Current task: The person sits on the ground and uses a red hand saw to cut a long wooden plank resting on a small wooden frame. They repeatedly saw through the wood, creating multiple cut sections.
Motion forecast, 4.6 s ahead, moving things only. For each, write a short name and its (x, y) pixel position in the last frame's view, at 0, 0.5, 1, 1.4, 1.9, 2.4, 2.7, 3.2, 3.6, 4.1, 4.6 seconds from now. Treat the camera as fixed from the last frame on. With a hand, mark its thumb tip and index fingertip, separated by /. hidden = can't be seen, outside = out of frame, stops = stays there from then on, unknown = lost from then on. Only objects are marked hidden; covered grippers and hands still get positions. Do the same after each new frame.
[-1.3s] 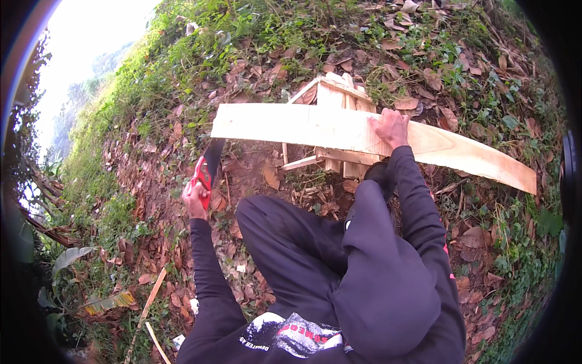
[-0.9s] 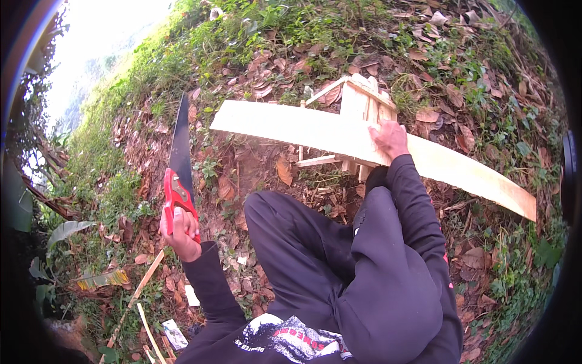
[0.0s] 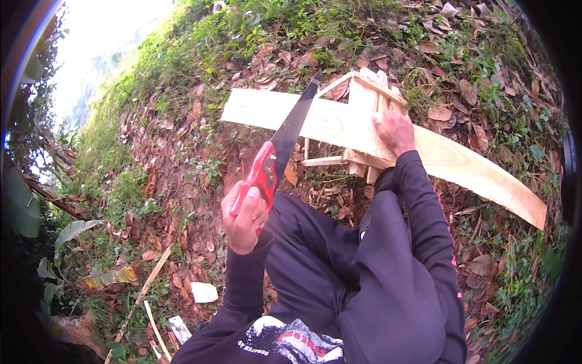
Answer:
hand saw with red handle: (280, 150) (290, 157) (302, 142) (294, 162) (279, 197) (263, 193) (221, 186) (267, 173) (261, 159) (285, 155) (290, 153)
long pale wooden plank: (371, 133) (367, 133) (368, 130) (369, 134) (366, 129) (376, 127) (369, 109) (359, 139) (356, 140) (360, 142) (377, 132)
left hand: (252, 189)/(257, 197) (264, 198)/(267, 209) (291, 180)/(290, 187) (274, 216)/(272, 227) (264, 263)/(252, 269) (232, 263)/(238, 264) (189, 274)/(197, 254) (236, 238)/(247, 242) (266, 219)/(259, 225) (268, 205)/(272, 212) (271, 202)/(273, 207)
right hand: (376, 119)/(387, 120) (370, 114)/(379, 113) (369, 109)/(381, 117) (372, 112)/(380, 122) (378, 120)/(383, 119) (373, 129)/(387, 105) (381, 114)/(387, 97) (362, 163)/(367, 137) (359, 165)/(369, 138) (370, 150)/(383, 132) (408, 121)/(416, 134)

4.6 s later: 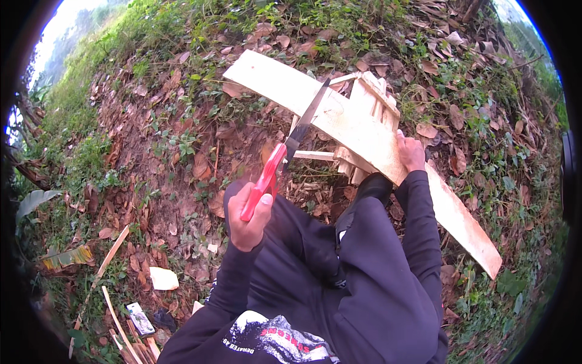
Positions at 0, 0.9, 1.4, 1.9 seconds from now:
hand saw with red handle: (292, 144) (249, 147) (239, 153) (256, 156)
long pale wooden plank: (366, 136) (359, 136) (357, 131) (358, 126)
left hand: (265, 195)/(264, 201) (235, 208)/(239, 204) (228, 215)/(234, 205) (245, 218)/(250, 212)
right hand: (399, 132)/(402, 145) (327, 130)/(330, 118) (369, 131)/(372, 112) (405, 185)/(404, 156)

